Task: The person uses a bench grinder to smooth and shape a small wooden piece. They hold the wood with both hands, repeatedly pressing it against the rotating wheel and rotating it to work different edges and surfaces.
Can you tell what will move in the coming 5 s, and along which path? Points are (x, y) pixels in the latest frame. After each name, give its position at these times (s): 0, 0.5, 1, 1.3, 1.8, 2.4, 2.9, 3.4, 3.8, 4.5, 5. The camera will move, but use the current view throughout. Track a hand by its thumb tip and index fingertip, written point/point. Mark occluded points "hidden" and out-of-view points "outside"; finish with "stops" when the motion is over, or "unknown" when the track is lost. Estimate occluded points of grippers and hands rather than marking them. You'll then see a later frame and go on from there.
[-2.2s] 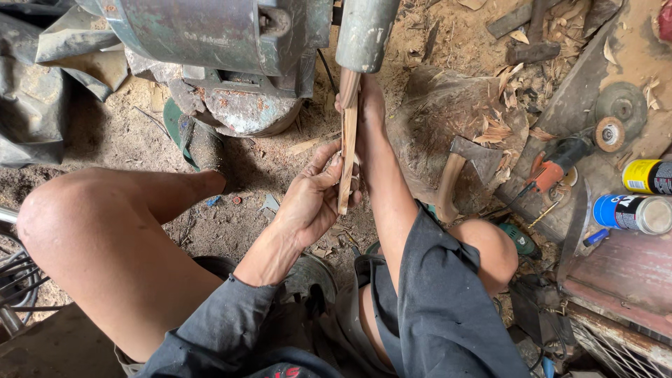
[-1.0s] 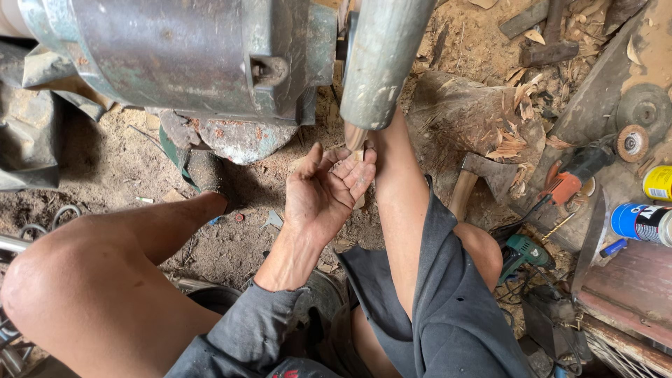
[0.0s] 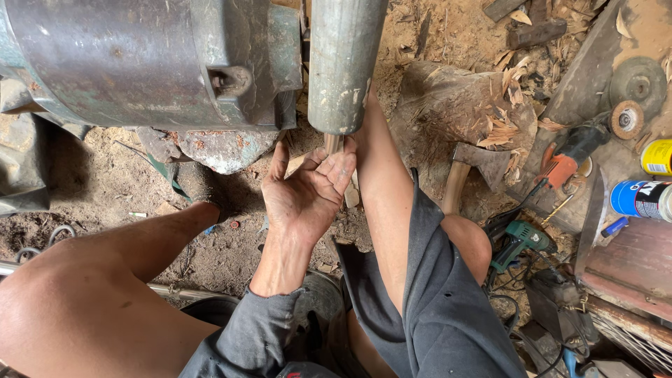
curved wooden knife sheath: (340, 144) (341, 150) (372, 147) (451, 140) (471, 238) (387, 261) (426, 248) (446, 257) (445, 256) (390, 242) (372, 192)
left hand: (279, 145)/(331, 145) (316, 182)/(331, 182) (345, 249)/(350, 238) (346, 277)/(353, 259) (348, 244)/(372, 239) (366, 223)/(377, 222) (393, 288)/(412, 262) (449, 354)/(436, 267) (451, 356)/(433, 270) (372, 274)/(391, 266) (359, 229)/(374, 221)
right hand: (355, 31)/(333, 33) (355, 57)/(333, 58) (400, 83)/(360, 75) (511, 121)/(449, 86) (423, 242)/(454, 209) (432, 257)/(410, 230) (453, 168)/(400, 160) (454, 165)/(405, 150) (444, 162)/(398, 152) (417, 160)/(372, 160) (390, 134)/(362, 130)

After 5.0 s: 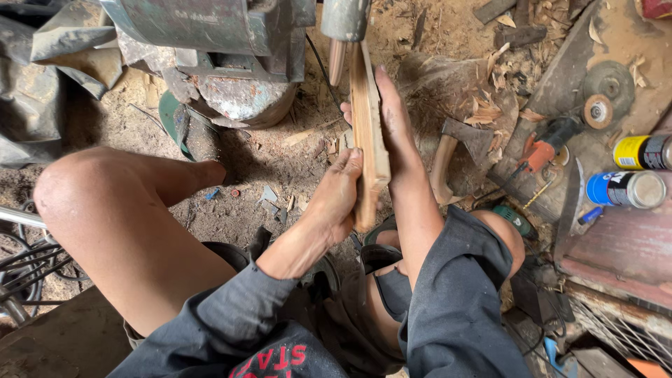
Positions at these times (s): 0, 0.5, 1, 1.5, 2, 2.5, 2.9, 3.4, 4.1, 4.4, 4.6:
curved wooden knife sheath: (366, 126) (347, 85) (347, 83) (347, 85) (340, 96) (338, 127) (334, 162) (348, 191) (396, 193) (387, 187) (383, 183)
left hand: (353, 154)/(367, 153) (334, 91)/(345, 95) (334, 87)/(348, 80) (333, 92)/(347, 85) (329, 128)/(343, 133) (326, 182)/(340, 188) (325, 213)/(338, 223) (329, 248)/(335, 253) (377, 226)/(383, 217) (371, 216)/(376, 208) (366, 211)/(375, 202)
right hand: (385, 70)/(361, 78) (359, 35)/(344, 43) (362, 16)/(345, 23) (360, 19)/(344, 28) (356, 57)/(335, 79) (351, 117)/(330, 126) (347, 155)/(329, 161) (369, 187)/(349, 162) (416, 127)/(380, 118) (410, 125)/(377, 115) (406, 116)/(371, 110)

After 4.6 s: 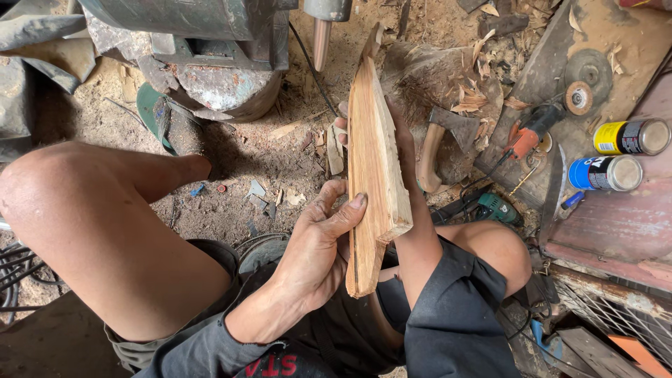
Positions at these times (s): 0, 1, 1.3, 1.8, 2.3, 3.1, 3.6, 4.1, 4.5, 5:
curved wooden knife sheath: (373, 168) (333, 113) (332, 125) (329, 158) (328, 172) (374, 190) (373, 186) (338, 127) (333, 131) (332, 156)
left hand: (356, 195)/(365, 187) (319, 145)/(335, 143) (320, 165)/(336, 160) (318, 202)/(334, 197) (320, 237)/(335, 228) (361, 212)/(365, 208) (356, 207)/(362, 204) (325, 162)/(341, 164) (320, 154)/(339, 155) (321, 184)/(339, 189)
right hand: (394, 101)/(359, 96) (347, 55)/(325, 66) (348, 70)/(326, 80) (343, 116)/(321, 126) (340, 143)/(329, 124) (396, 122)/(361, 125) (395, 118)/(359, 122) (353, 62)/(339, 66) (345, 56)/(337, 48) (342, 89)/(338, 68)

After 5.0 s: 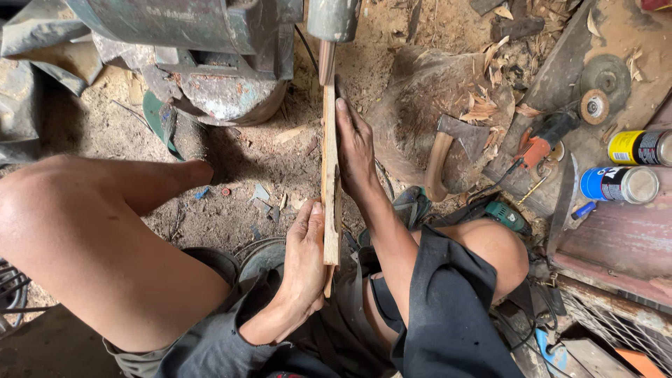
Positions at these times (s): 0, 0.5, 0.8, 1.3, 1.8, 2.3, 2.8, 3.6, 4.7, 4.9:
curved wooden knife sheath: (331, 173) (330, 200) (337, 215) (394, 221) (376, 207) (351, 182) (340, 167) (337, 196) (375, 222) (376, 215)
left hand: (318, 203)/(337, 207) (316, 240)/(336, 238) (325, 261)/(344, 255) (371, 269)/(384, 258) (366, 245)/(358, 214) (341, 186)/(355, 179) (328, 158)/(343, 163) (326, 190)/(340, 195) (356, 201)/(371, 190) (356, 198)/(369, 187)
right hand: (343, 105)/(340, 80) (342, 141)/(338, 119) (361, 156)/(345, 137) (413, 118)/(367, 116) (402, 129)/(359, 105) (364, 75)/(361, 56) (348, 54)/(340, 42) (344, 76)/(325, 69) (414, 159)/(396, 122) (410, 156)/(382, 124)

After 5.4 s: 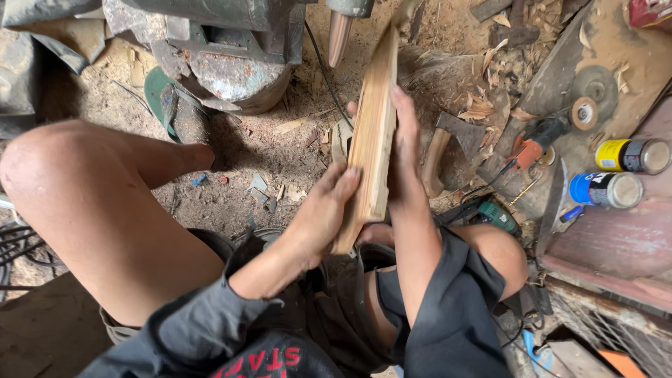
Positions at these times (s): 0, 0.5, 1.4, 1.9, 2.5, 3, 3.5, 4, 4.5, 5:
curved wooden knife sheath: (373, 136) (343, 83) (341, 79) (341, 95) (341, 130) (414, 161) (433, 155) (423, 152) (412, 134) (385, 140)
left hand: (354, 168)/(363, 165) (331, 105)/(344, 109) (332, 94)/(341, 99) (328, 142)/(340, 148) (325, 202)/(340, 207) (432, 281)/(416, 217) (460, 288)/(450, 212) (453, 280)/(439, 205) (317, 214)/(322, 192) (271, 173)/(274, 164)
right hand: (399, 80)/(365, 84) (361, 34)/(340, 37) (359, 24)/(340, 43) (359, 63)/(334, 72) (357, 124)/(338, 117) (423, 129)/(394, 119) (432, 125)/(402, 106) (429, 123)/(401, 109) (446, 128)/(442, 110) (405, 141)/(408, 127)

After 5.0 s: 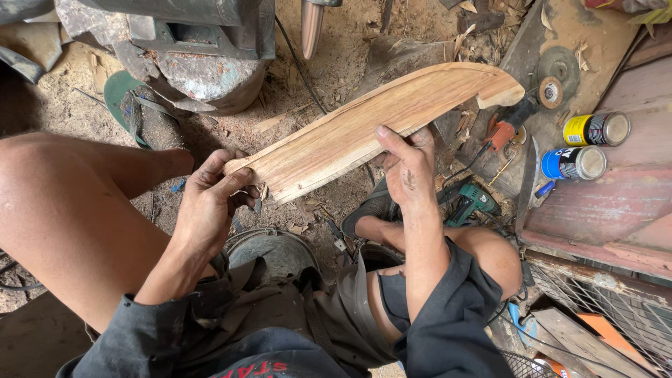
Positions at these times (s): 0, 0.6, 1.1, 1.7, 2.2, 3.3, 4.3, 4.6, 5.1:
curved wooden knife sheath: (362, 131) (379, 129) (343, 155) (357, 119) (333, 141) (316, 126) (319, 131) (320, 140) (318, 141)
left hand: (246, 169)/(249, 160) (263, 178)/(262, 174) (324, 183)/(332, 158) (316, 184)/(301, 147) (332, 193)/(324, 122) (350, 115)/(327, 99) (341, 108)/(327, 88) (343, 129)/(325, 100) (339, 127)/(326, 99)
right hand: (383, 132)/(385, 118) (359, 145)/(384, 121) (370, 139)/(367, 119) (364, 127)/(376, 104) (374, 102)/(382, 65) (354, 43)/(349, 23) (341, 33)/(332, 22) (343, 45)/(333, 33) (347, 38)/(335, 37)

